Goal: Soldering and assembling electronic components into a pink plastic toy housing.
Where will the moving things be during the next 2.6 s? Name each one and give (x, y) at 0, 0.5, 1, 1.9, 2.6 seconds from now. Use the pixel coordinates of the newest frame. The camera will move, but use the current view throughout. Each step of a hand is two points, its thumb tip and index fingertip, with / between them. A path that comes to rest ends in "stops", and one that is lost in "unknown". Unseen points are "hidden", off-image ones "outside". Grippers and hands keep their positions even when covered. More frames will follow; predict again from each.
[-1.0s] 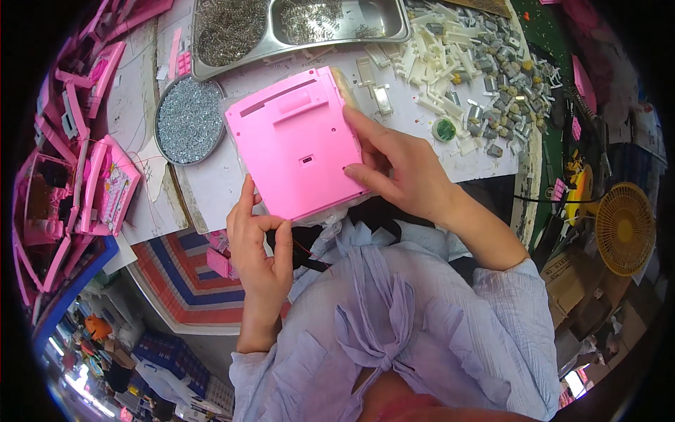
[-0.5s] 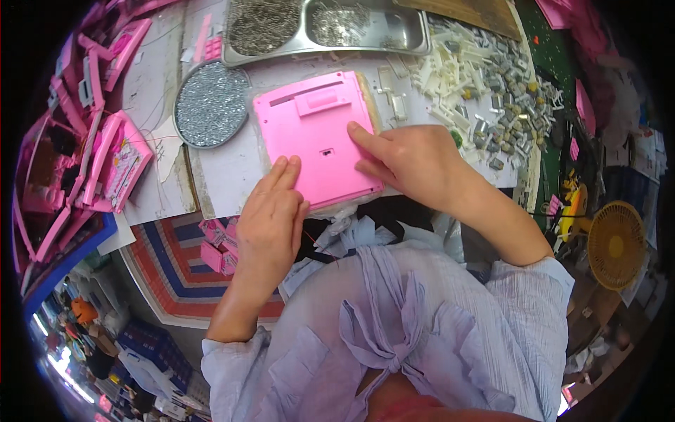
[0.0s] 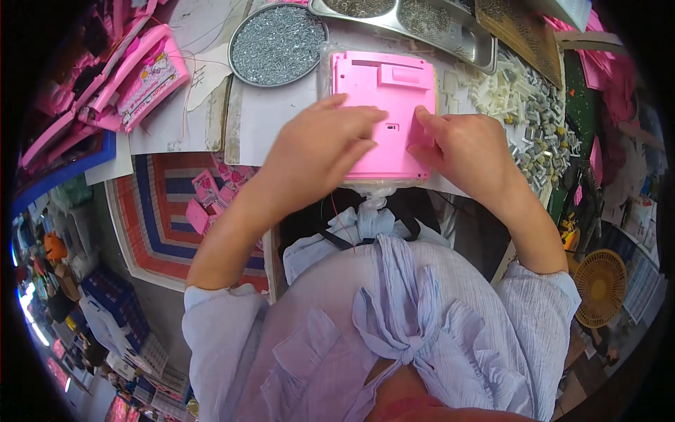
left hand: (364, 139)/(373, 127) (336, 143)/(338, 141) (345, 203)/(341, 197) (386, 146)/(384, 136) (389, 150)/(393, 140)
right hand: (422, 141)/(435, 133) (403, 155)/(384, 128) (359, 175)/(339, 155) (400, 155)/(377, 78) (564, 159)/(540, 119)

